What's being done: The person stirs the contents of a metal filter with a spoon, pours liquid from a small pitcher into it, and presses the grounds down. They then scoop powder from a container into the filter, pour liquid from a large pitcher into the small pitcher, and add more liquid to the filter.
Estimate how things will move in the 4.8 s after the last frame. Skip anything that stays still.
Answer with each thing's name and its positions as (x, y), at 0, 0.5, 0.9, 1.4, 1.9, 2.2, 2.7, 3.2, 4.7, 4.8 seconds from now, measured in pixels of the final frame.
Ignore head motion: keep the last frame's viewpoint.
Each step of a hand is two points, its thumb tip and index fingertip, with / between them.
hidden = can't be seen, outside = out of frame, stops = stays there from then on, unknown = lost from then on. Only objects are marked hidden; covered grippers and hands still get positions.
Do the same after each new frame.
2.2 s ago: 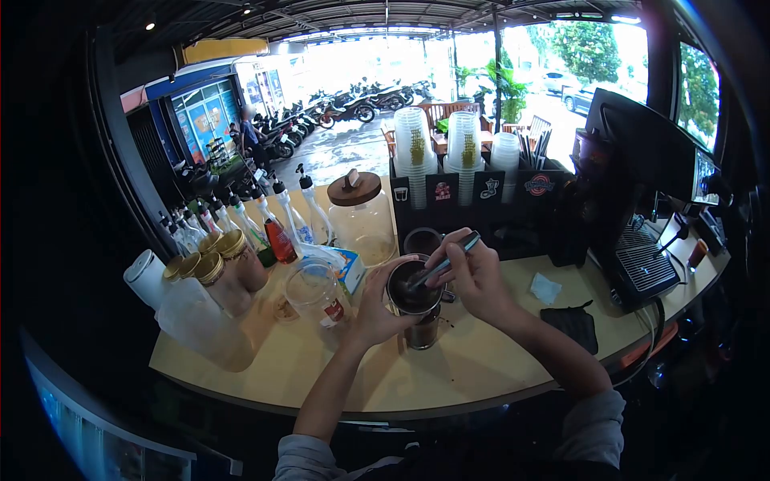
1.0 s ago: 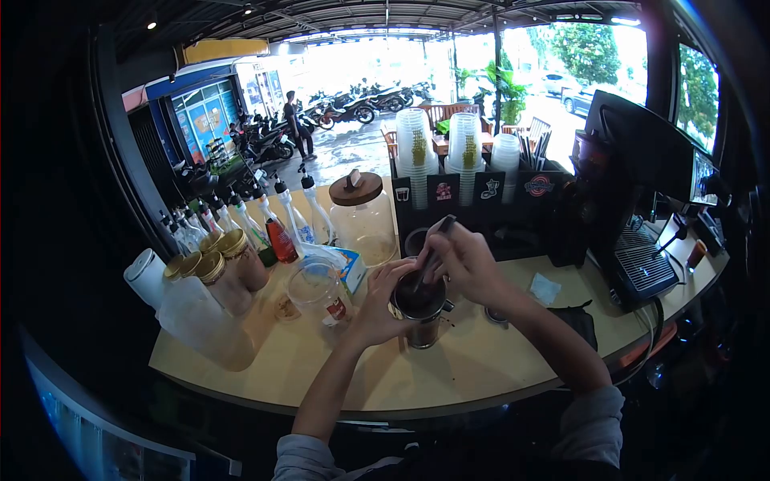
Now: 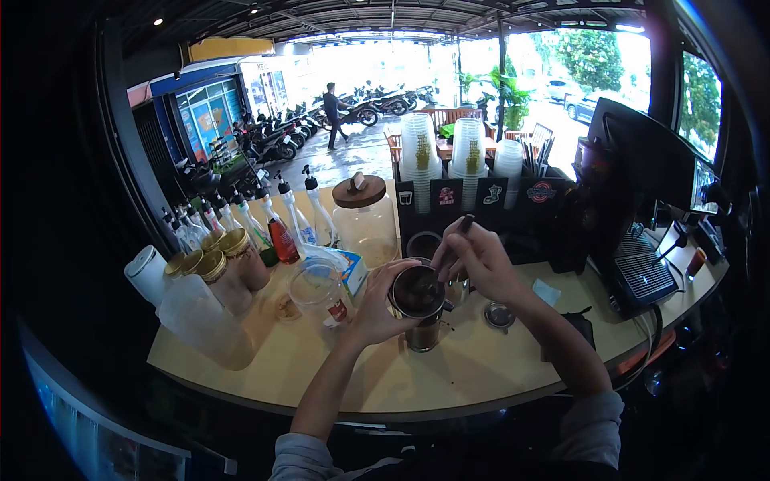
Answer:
metal spoon: (446, 259) (447, 257) (458, 258) (443, 278) (427, 284) (407, 280) (392, 278) (391, 279) (397, 285) (397, 286)
small steel pitcher: (457, 286) (457, 286) (457, 286) (456, 278) (455, 273) (454, 271) (456, 263) (452, 252) (431, 254) (431, 254)
left hand: (423, 315)/(416, 261) (424, 315)/(416, 262) (432, 317)/(411, 266) (435, 320)/(412, 274) (427, 287)/(425, 282) (410, 278)/(413, 269) (394, 274)/(395, 264) (394, 275)/(393, 264) (398, 280)/(395, 268) (397, 280)/(396, 268)
right hand: (451, 231)/(445, 240) (453, 231)/(444, 244) (481, 228)/(472, 236) (448, 272)/(448, 271) (444, 279)/(441, 259) (478, 268)/(481, 262) (477, 252)/(479, 260) (471, 233)/(480, 231) (436, 254)/(432, 243) (437, 254)/(434, 243)

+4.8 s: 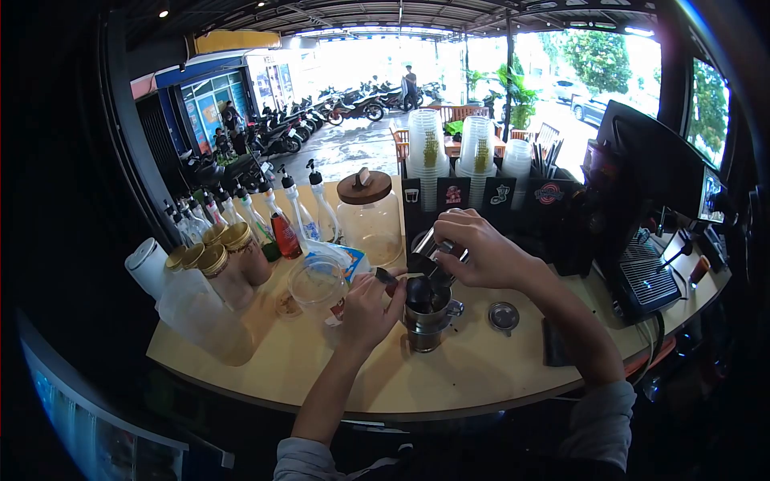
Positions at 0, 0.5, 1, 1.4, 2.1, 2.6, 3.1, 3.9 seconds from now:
metal spoon: (402, 286) (417, 292) (414, 316) (416, 320) stops
small steel pitcher: (438, 255) (454, 257) (477, 258) (502, 280) (435, 379) (294, 357) (291, 349) (285, 349)
left hand: (402, 281)/(401, 268) (412, 294)/(417, 282) (406, 321)/(420, 306) (404, 324)/(405, 296) (296, 346)/(292, 333) (176, 336)/(164, 321) (162, 293)/(178, 278) (180, 293)/(187, 274)
right hand: (445, 256)/(441, 244) (461, 255)/(466, 242) (496, 239)/(511, 243) (532, 251)/(537, 258) (454, 369)/(461, 369) (293, 347)/(303, 354) (296, 338)/(299, 345) (290, 338)/(295, 345)

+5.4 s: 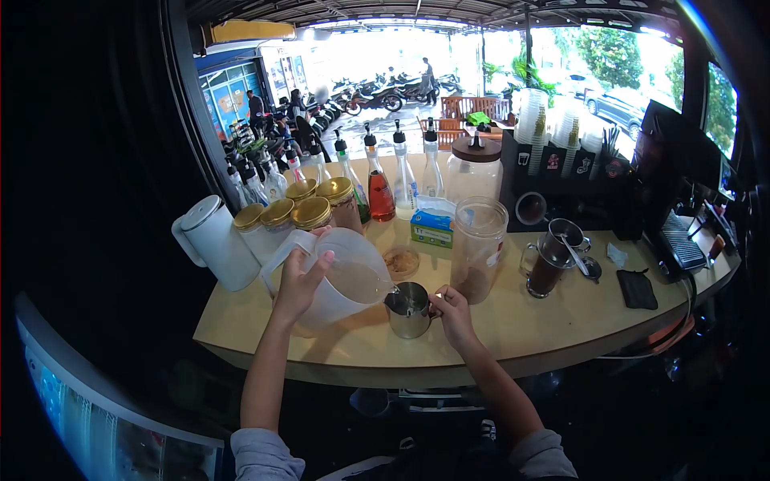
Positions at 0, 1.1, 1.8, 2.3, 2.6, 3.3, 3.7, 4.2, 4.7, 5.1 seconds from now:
small steel pitcher: (408, 309) (408, 309) (409, 309) (408, 309) (409, 310) (408, 309) (409, 307) (410, 308) (415, 313) (488, 325)
large translucent plastic pitcher: (338, 278) hidden (339, 279) (337, 280) (336, 281) (342, 273) (341, 266) (332, 268) stops
right hand: (431, 291)/(436, 300) (431, 291)/(437, 300) (431, 291)/(437, 300) (432, 291)/(437, 299) (432, 289)/(436, 298) (432, 286)/(435, 295) (433, 287)/(436, 294) (434, 286)/(434, 295) (440, 295)/(445, 302) (518, 309)/(523, 313)

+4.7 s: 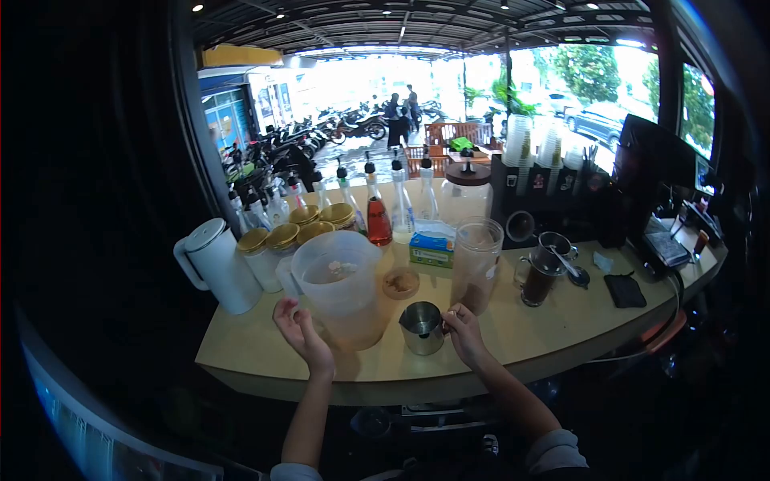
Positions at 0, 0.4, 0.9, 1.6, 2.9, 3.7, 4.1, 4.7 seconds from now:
metal spoon: (563, 261) (563, 261) (563, 261) (558, 250) hidden (555, 233) stops
small steel pitcher: (422, 327) (493, 331) (602, 289) (596, 225) (580, 209) (582, 208) (584, 208) (593, 211)
left hand: (303, 306)/(286, 292) (439, 325)/(428, 314) (557, 278)/(554, 261) (558, 259)/(564, 244) unknown
right hand: (445, 308)/(449, 314) (518, 314)/(522, 317) (617, 274)/(620, 278) (605, 208)/(612, 212) (580, 199)/(589, 199) (583, 198)/(592, 196) (585, 198)/(594, 197) (595, 201)/(603, 199)

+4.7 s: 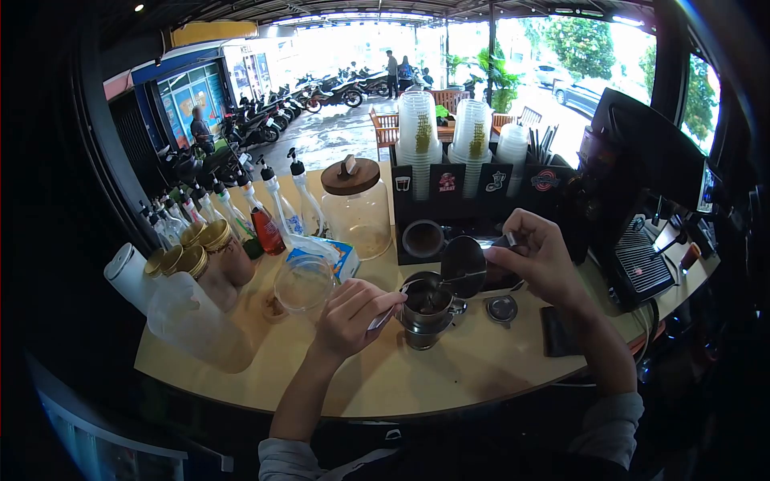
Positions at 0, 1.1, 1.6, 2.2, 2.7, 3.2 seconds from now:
metal spoon: (398, 299) (399, 301) (401, 303) (406, 305) (407, 307) (425, 289)
small steel pitcher: (478, 266) (463, 243) (465, 253) (484, 272) (459, 287) (473, 280)
left hand: (396, 305)/(401, 291) (401, 308)/(402, 293) (401, 310)/(404, 294) (399, 311)/(410, 291) (406, 313)/(405, 300) (437, 312)/(445, 297)
right hand: (485, 247)/(506, 241) (469, 223)/(493, 220) (471, 233)/(495, 230) (495, 257)/(505, 261) (476, 274)/(481, 281) (442, 321)/(433, 281)

